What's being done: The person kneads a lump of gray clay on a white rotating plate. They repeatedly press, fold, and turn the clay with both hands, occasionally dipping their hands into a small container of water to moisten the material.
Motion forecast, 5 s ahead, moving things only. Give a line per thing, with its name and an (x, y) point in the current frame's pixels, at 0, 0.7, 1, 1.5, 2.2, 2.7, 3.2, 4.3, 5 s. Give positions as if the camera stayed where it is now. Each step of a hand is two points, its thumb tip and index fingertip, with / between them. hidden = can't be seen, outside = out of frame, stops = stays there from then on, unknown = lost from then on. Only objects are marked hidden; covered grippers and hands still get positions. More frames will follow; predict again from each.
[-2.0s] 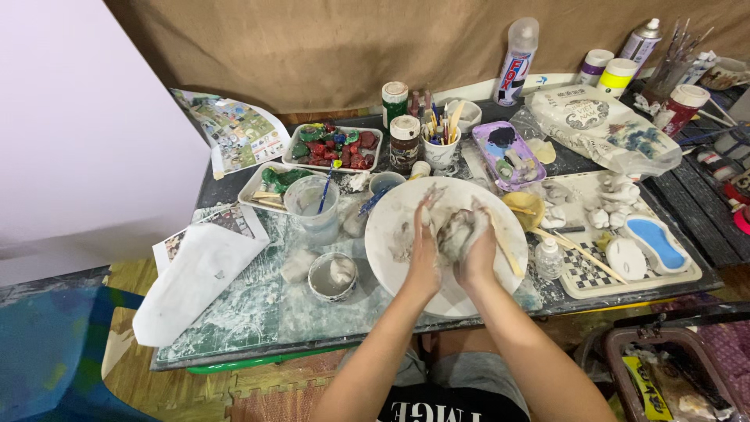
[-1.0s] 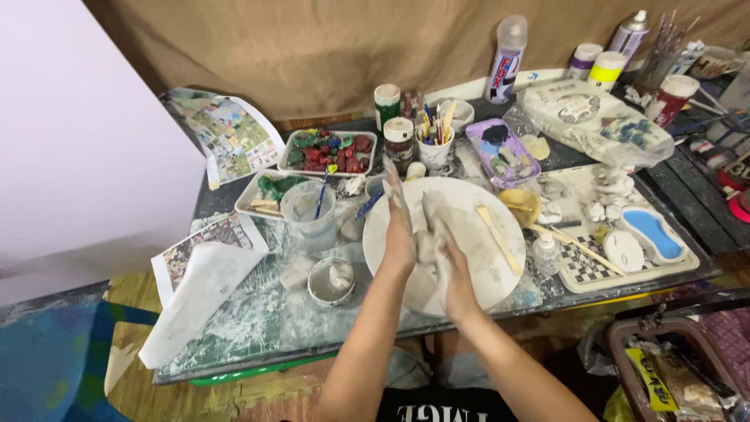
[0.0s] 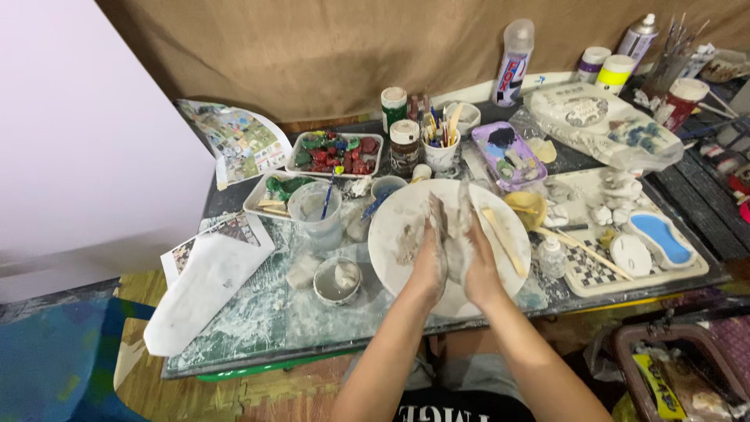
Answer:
kneaded gray clay lump: (455, 256) (445, 252) (447, 248) (451, 248) (461, 251) (455, 250) (476, 241) (441, 226) (442, 248)
small gray clay chunk: (346, 275) (346, 275) (346, 275) (346, 275) (346, 275) (346, 275) (346, 275) (346, 275) (330, 280)
small white water cup: (337, 282) (337, 282) (337, 282) (337, 282) (337, 282) (337, 282) (337, 282) (336, 285) (321, 287)
left hand: (426, 208)/(433, 191) (425, 224)/(434, 197) (420, 215)/(437, 207) (430, 228)/(419, 186) (465, 245)/(444, 197) (439, 228)/(422, 206) (402, 234)/(381, 211) (338, 283)/(324, 257) (300, 275)/(285, 255)
right hand: (458, 234)/(457, 205) (445, 240)/(444, 199) (446, 239)/(428, 205) (457, 243)/(453, 213) (475, 216)/(462, 208) (480, 205)/(461, 185) (478, 224)/(478, 217) (422, 233)/(419, 202) (335, 292)/(346, 270)

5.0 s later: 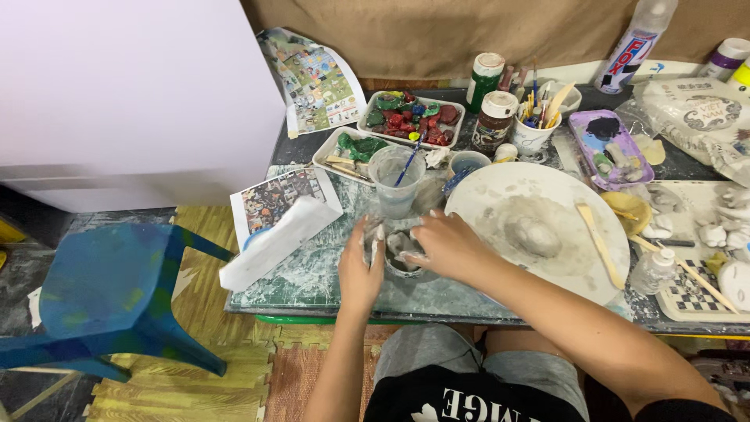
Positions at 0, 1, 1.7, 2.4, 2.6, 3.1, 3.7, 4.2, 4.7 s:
kneaded gray clay lump: (537, 238) (537, 238) (537, 238) (537, 238) (537, 238) (561, 236) (541, 231) (530, 221) (526, 234)
small gray clay chunk: (408, 249) (402, 250) (444, 200) (522, 177) (542, 190) stops
small white water cup: (404, 256) (406, 259) (424, 245) (499, 217) (512, 212) (520, 210) (469, 211) (422, 246) (417, 252)
left hand: (380, 238)/(367, 215) (424, 286)/(381, 243) (447, 269)/(396, 220) (495, 248)/(482, 176) (501, 251)/(494, 175) (507, 249)/(512, 172) (485, 240)/(450, 179) (442, 265)/(400, 223) (437, 273)/(386, 235)
right hand: (410, 262)/(423, 242) (414, 265)/(414, 237) (440, 231)/(447, 211) (526, 192)/(529, 166) (560, 195)/(559, 181) (551, 254)/(553, 209) (520, 241)/(531, 212) (508, 219)/(516, 223) (526, 217)/(518, 202)

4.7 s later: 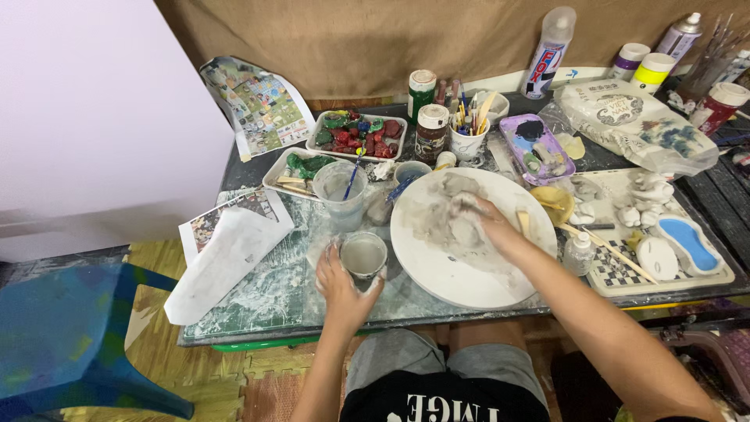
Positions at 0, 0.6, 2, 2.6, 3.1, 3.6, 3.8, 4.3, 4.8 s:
kneaded gray clay lump: (465, 229) (474, 218) (464, 213) (461, 230) (474, 225) (472, 220) (461, 215) (469, 218) (458, 220)
left hand: (384, 275)/(333, 244) (457, 195)/(449, 170) (485, 218)/(448, 179) (448, 207)/(446, 187) (486, 235)/(465, 186) (490, 240)/(464, 198) (477, 226)/(451, 195) (454, 214)/(445, 193) (441, 212)/(436, 193)
right hand: (463, 213)/(455, 201) (478, 194)/(470, 193) (518, 182)/(474, 171) (486, 196)/(484, 182) (485, 210)/(483, 205) (502, 208)/(487, 195) (499, 211)/(476, 191) (481, 211)/(494, 189) (460, 229)/(474, 211)

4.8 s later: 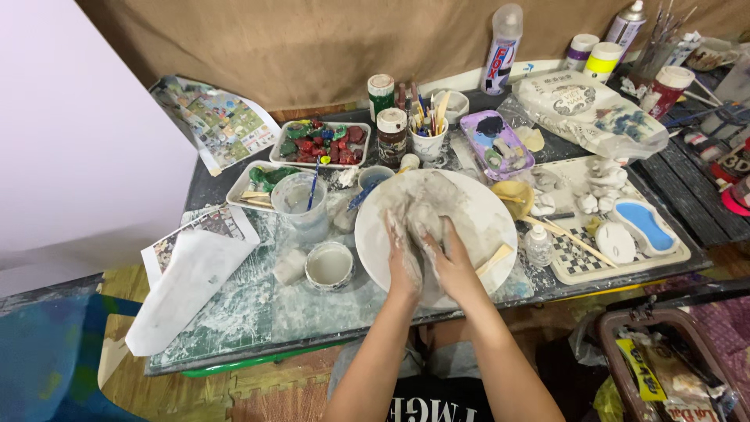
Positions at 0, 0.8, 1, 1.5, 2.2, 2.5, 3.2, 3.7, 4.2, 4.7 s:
kneaded gray clay lump: (423, 229) (431, 240) (430, 240) (435, 238) (438, 238) (436, 233) (439, 236) (429, 244) (425, 240) (437, 243)
left hand: (403, 223)/(398, 205) (438, 245)/(435, 219) (436, 248)/(431, 215) (446, 253)/(436, 216) (444, 250)/(443, 214) (412, 230)/(408, 191) (437, 234)/(417, 194) (409, 224)/(412, 196) (437, 258)/(431, 228) (425, 247)/(430, 240)
right hand: (426, 238)/(439, 218) (449, 237)/(436, 227) (450, 234)/(440, 224) (464, 232)/(459, 222) (463, 221)/(457, 216) (451, 238)/(455, 209) (435, 242)/(435, 226) (442, 236)/(439, 225) (452, 235)/(446, 217) (453, 249)/(447, 226)

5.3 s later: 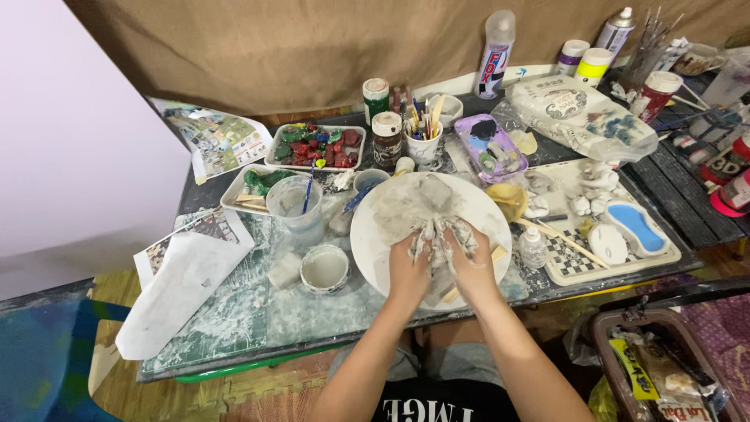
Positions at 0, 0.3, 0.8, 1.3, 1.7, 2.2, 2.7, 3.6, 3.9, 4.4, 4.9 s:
left hand: (430, 239)/(433, 238) (423, 235)/(421, 226) (447, 269)/(434, 242) (440, 274)/(435, 246) (439, 262)/(424, 240) (432, 248)/(428, 241) (426, 250)/(418, 225) (431, 248)/(433, 238) (425, 235)/(425, 230) (423, 227)/(427, 224) (430, 246)/(427, 220)
right hand: (447, 236)/(450, 221) (444, 234)/(447, 209) (453, 260)/(448, 241) (450, 242)/(444, 237) (449, 231)/(442, 225) (454, 225)/(447, 219) (452, 239)/(455, 225) (453, 253)/(448, 238) (457, 250)/(452, 239) (458, 247)/(450, 234) (441, 258)/(449, 226)

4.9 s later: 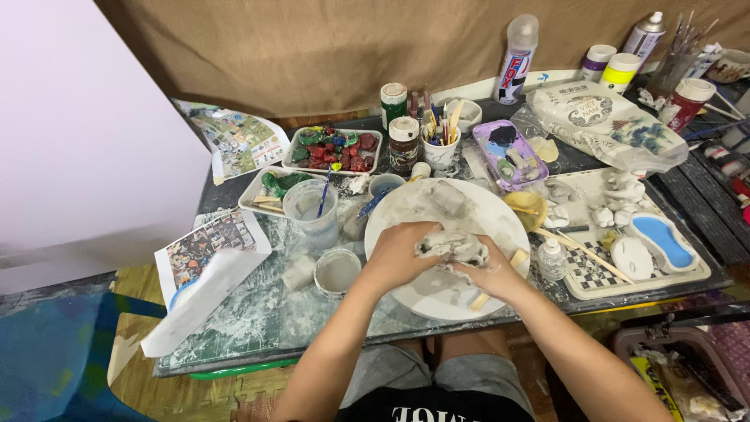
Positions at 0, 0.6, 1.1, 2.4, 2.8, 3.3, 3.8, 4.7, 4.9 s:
left hand: (444, 257)/(442, 230) (443, 247)/(444, 239) (427, 240)/(437, 229) (434, 270)/(440, 245) (441, 274)/(442, 253) (448, 258)/(447, 237) (440, 261)/(447, 239) stops
right hand: (455, 268)/(464, 235) (473, 250)/(467, 234) (468, 240)/(452, 237) (461, 277)/(459, 250) (460, 279)/(455, 257) (468, 259)/(470, 233) (469, 273)/(466, 249) (467, 263)/(468, 241) (467, 261)/(469, 241)

